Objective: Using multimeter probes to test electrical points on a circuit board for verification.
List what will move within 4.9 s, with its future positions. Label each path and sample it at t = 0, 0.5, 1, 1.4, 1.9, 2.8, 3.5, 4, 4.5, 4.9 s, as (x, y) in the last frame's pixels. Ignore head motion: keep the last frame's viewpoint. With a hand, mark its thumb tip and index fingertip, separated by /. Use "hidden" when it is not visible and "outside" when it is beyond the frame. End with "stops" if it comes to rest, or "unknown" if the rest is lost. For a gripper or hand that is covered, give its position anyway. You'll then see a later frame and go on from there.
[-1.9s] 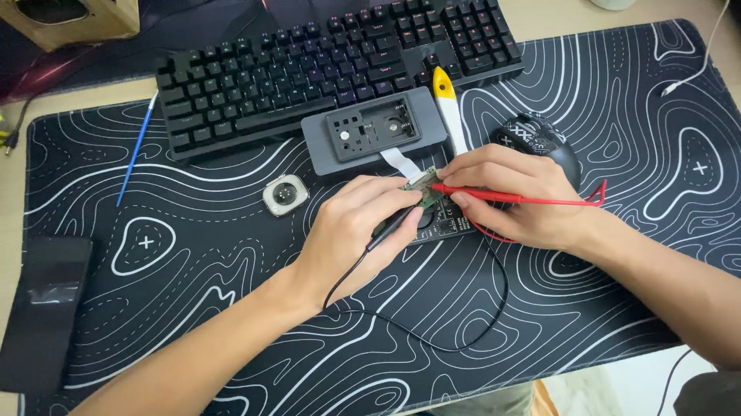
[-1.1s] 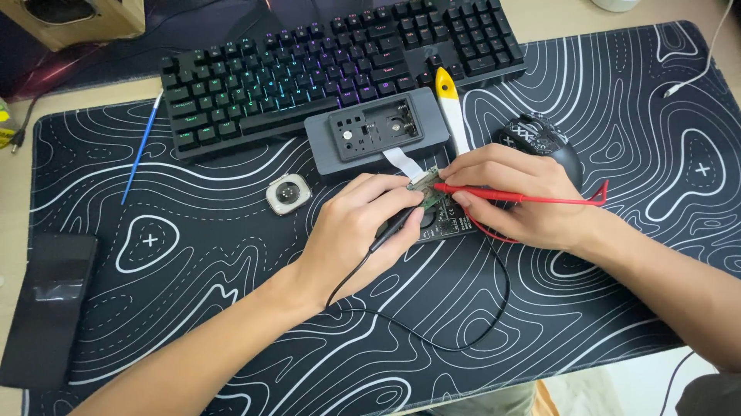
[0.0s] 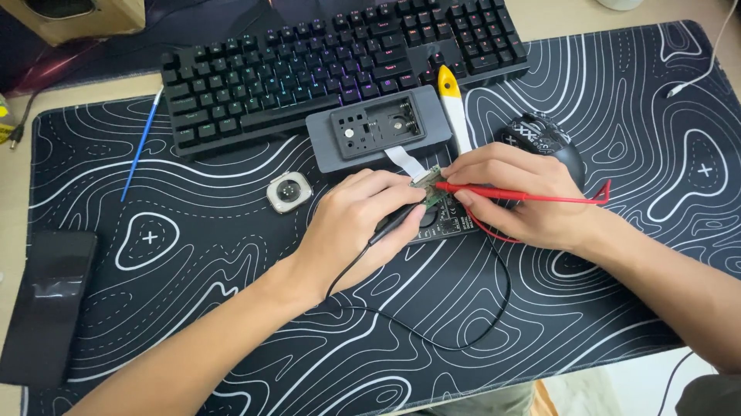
red multimeter probe: (489, 192) (488, 192) (488, 193) (488, 183) (488, 181) (479, 208) (491, 180) stops
black multimeter probe: (390, 224) (390, 224) (388, 224) (387, 224) (389, 221) (384, 238) (392, 221) (391, 221) stops
left hand: (423, 208)/(423, 200) (423, 208)/(421, 203) (422, 208)/(422, 204) (421, 206)/(421, 203) (421, 207)/(427, 193) (417, 222)/(425, 210) (427, 204)/(432, 199) stops
right hand: (455, 189)/(445, 183) (454, 188)/(445, 184) (454, 188)/(443, 183) (456, 184)/(449, 177) (459, 182)/(448, 174) (450, 207)/(439, 197) (461, 182)/(450, 173) stops

